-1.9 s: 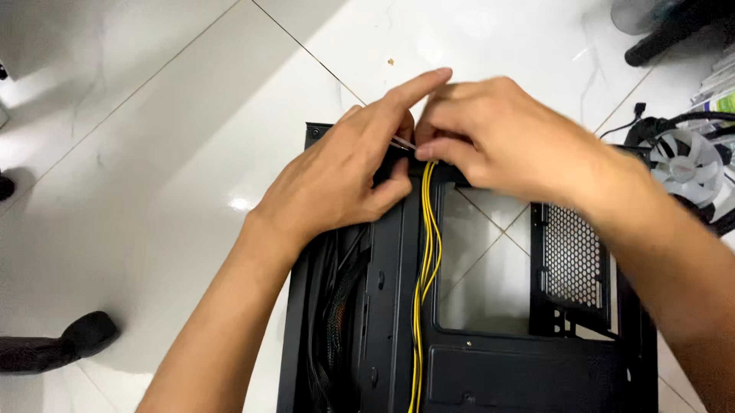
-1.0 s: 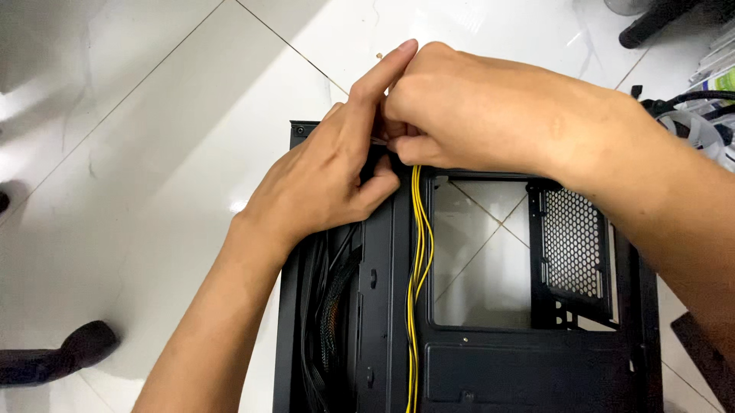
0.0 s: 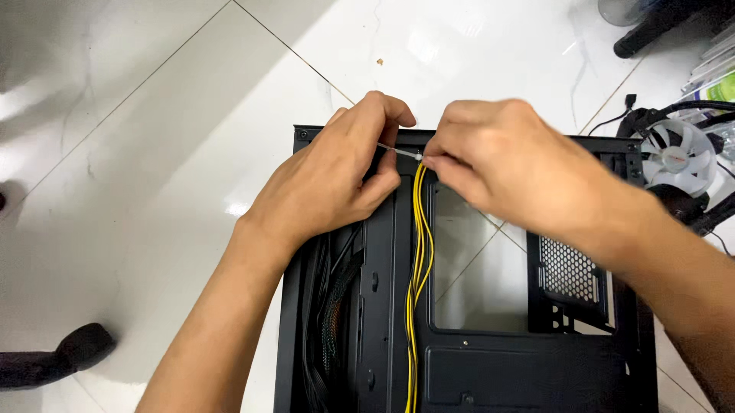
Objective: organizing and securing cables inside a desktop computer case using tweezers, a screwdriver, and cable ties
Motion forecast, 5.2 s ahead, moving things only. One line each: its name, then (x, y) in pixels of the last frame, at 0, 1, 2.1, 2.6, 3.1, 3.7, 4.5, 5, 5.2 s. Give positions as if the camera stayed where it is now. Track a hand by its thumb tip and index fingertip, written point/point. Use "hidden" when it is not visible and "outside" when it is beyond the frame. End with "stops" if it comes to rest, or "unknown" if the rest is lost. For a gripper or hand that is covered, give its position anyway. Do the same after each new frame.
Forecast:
yellow and black power cable: (419, 270) (419, 270) (419, 270) (419, 270) (419, 270) (415, 279) (484, 312) (517, 288) (582, 352)
white zip tie: (419, 157) (452, 156) outside outside outside stops
thin wire twist tie: (393, 149) (396, 147) outside hidden hidden outside hidden hidden hidden
left hand: (386, 163)/(403, 131) (389, 171)/(405, 137) outside outside outside (406, 297)/(394, 267) outside/(502, 348) outside outside
right hand: (431, 166)/(430, 159) (466, 158)/(471, 154) outside outside outside outside/(583, 376) (559, 161)/(568, 157) (574, 151)/(594, 139) (596, 134)/(610, 144)

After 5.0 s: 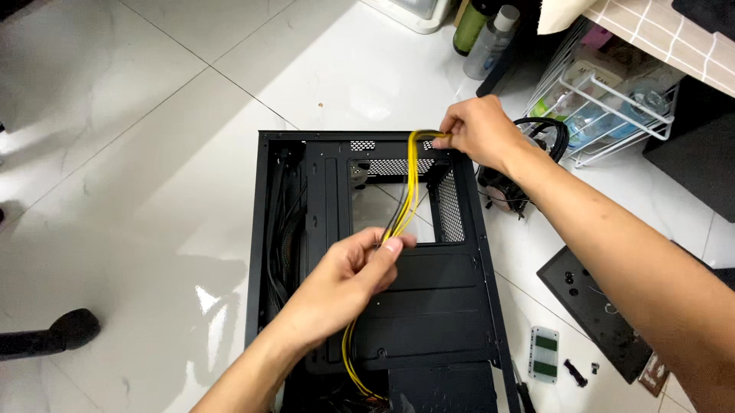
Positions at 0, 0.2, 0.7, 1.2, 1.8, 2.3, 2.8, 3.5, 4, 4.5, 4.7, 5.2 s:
yellow and black power cable: (399, 220) (435, 248) (440, 237) (433, 221) (428, 224) (411, 227) (408, 224) (312, 222) outside (279, 326) (274, 314) (269, 327)
left hand: (396, 244)/(415, 250) (417, 278)/(437, 285) (418, 282)/(418, 309) (405, 242)/(400, 222) (430, 142)/(423, 163) (434, 146)/(422, 162) (438, 136)/(429, 158) (256, 206)/(346, 285) outside outside/(253, 341) (290, 412)/(276, 331) (269, 394)/(286, 331)
right hand: (432, 147)/(441, 138) (438, 134)/(446, 138) (443, 137)/(448, 134) (444, 129)/(439, 121) (446, 129)/(453, 124) (436, 120)/(442, 113) (447, 116)/(449, 114) (365, 197)/(369, 167) outside/(356, 403) outside outside outside

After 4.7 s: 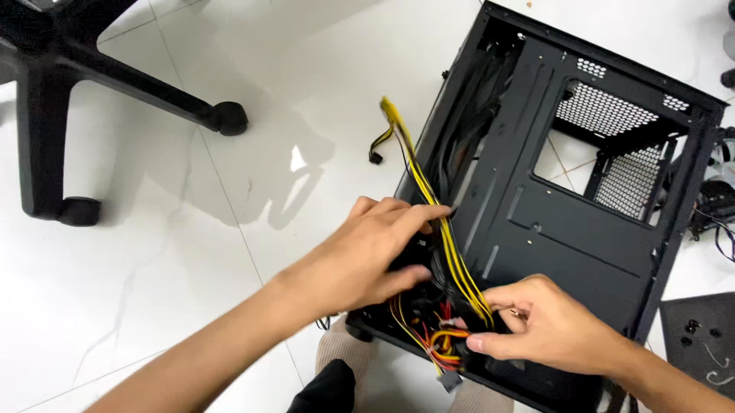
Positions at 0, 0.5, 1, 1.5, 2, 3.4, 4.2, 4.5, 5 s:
yellow and black power cable: (430, 195) (424, 201) (439, 205) (502, 228) stops
multicolored 24-pin power cable: (462, 143) (462, 143) (462, 143) hidden hidden (474, 100) (519, 86) (581, 145) (579, 176)
red, orange and yellow wire bundle: (443, 345) (432, 339) (429, 340) (428, 319) stops
left hand: (424, 283)/(449, 208) (399, 259)/(456, 212) (412, 250)/(439, 213) (467, 159)/(468, 149) (468, 120)/(475, 111) (490, 95)/(480, 95) (509, 93)/(513, 58) (568, 137)/(584, 104) (548, 167)/(576, 128)
right hand: (469, 343)/(479, 337) (454, 329)/(493, 337) (438, 319)/(452, 317) (477, 307)/(480, 293) (487, 317)/(484, 315) (515, 124)/(517, 122) (595, 127)/(593, 103) (596, 178)/(592, 164) (627, 195)/(582, 202)

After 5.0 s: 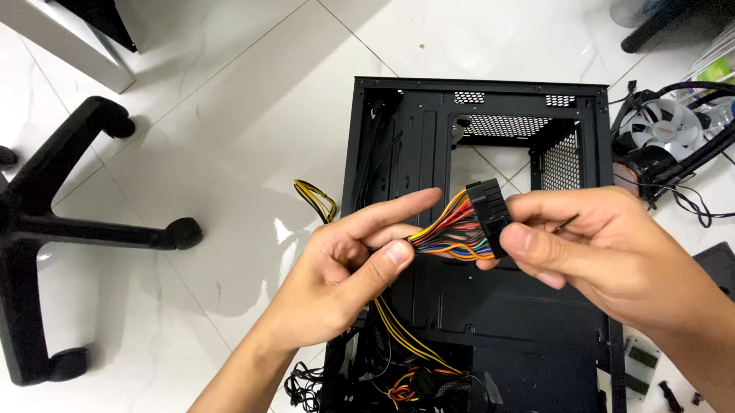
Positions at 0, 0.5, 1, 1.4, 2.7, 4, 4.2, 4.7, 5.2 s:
multicolored 24-pin power cable: (469, 224) (472, 229) (472, 230) (470, 228) (426, 259) (416, 243) (429, 230) (428, 215) (424, 220)
thin wire twist tie: (564, 225) (546, 229) (540, 232) (558, 231) hidden hidden hidden (492, 230) (486, 236)
left hand: (407, 248)/(434, 193) (409, 254)/(444, 204) (419, 262)/(451, 210) (411, 252)/(449, 219) (411, 268)/(414, 245) (411, 274)/(404, 247) (424, 257)/(431, 242) (421, 227)/(437, 223) (425, 234)/(435, 233)
right hand: (506, 237)/(479, 248) (511, 244)/(462, 240) (515, 245)/(477, 251) (516, 252)/(481, 223) (453, 297)/(448, 246) (450, 249)/(441, 244) (470, 220)/(458, 238) (466, 204)/(469, 225) (464, 213)/(465, 234)

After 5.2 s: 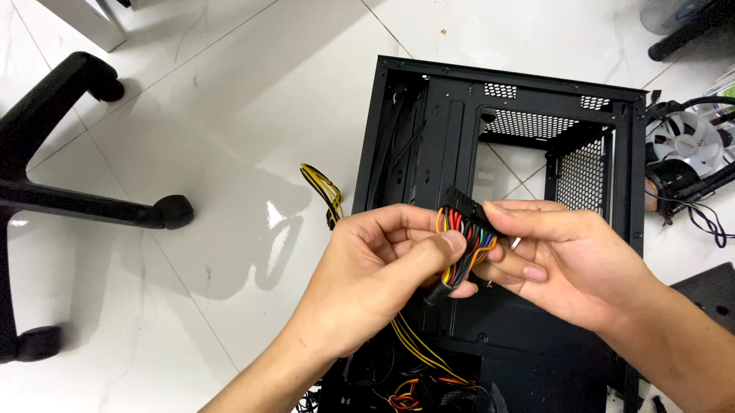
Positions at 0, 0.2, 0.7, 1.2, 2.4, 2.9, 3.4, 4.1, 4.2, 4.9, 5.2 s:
multicolored 24-pin power cable: (466, 224) (463, 225) (463, 252) (461, 289) (453, 312) (457, 308) (458, 328) (466, 345) (467, 336) (460, 341) (457, 307)
thin wire twist tie: (516, 243) (544, 217) hidden hidden hidden hidden hidden hidden (601, 362) (559, 320) (572, 308)
left hand: (459, 239)/(468, 237) (459, 249)/(456, 249) (446, 274)/(426, 264) (434, 290)/(441, 264) (437, 310)/(437, 289) (447, 304)/(439, 296) (448, 320)/(441, 307) (466, 342)/(450, 324) (453, 343)/(444, 306) (446, 375)/(432, 323) (431, 319)/(420, 309)
right hand: (492, 217)/(492, 239) (492, 220)/(489, 254) (478, 282)/(471, 247) (484, 298)/(474, 266) (477, 316)/(472, 294) (476, 322)/(477, 296) (470, 342)/(476, 313) (476, 375)/(480, 326) (480, 364)/(483, 318) (460, 355)/(474, 315) (480, 323)/(480, 297)

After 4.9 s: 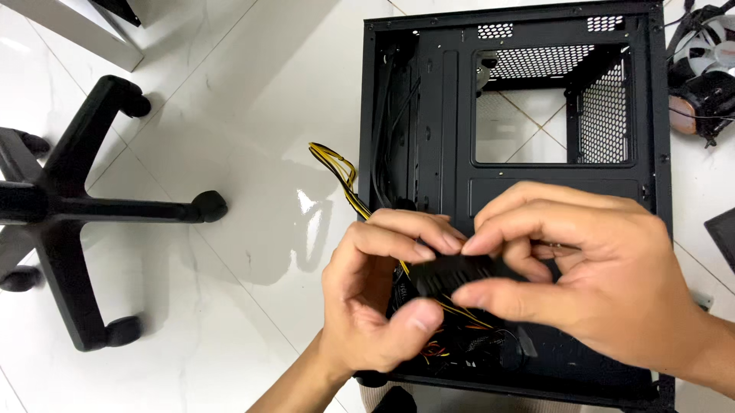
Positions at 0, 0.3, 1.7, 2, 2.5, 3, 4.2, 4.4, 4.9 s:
multicolored 24-pin power cable: (454, 274) (451, 246) (463, 221) (460, 224) (457, 227) (458, 220) (445, 228) stops
thin wire twist tie: (554, 245) (565, 232) (524, 226) (522, 230) (517, 233) (520, 229) (509, 234) (511, 236) (514, 239)
left hand: (432, 299)/(421, 258) (424, 257)/(415, 250) (447, 260)/(464, 260) (437, 250)/(460, 269) (419, 230)/(453, 269) (448, 241)/(452, 270) (466, 254)/(470, 259) (463, 251)/(450, 270) (465, 255)/(448, 278)
right hand: (462, 291)/(470, 252) (477, 258)/(475, 235) (475, 188)/(519, 234) (476, 190)/(508, 244) (473, 192)/(505, 246) (475, 186)/(506, 236) (454, 195)/(496, 247) (459, 195)/(498, 241) (462, 198)/(507, 244)

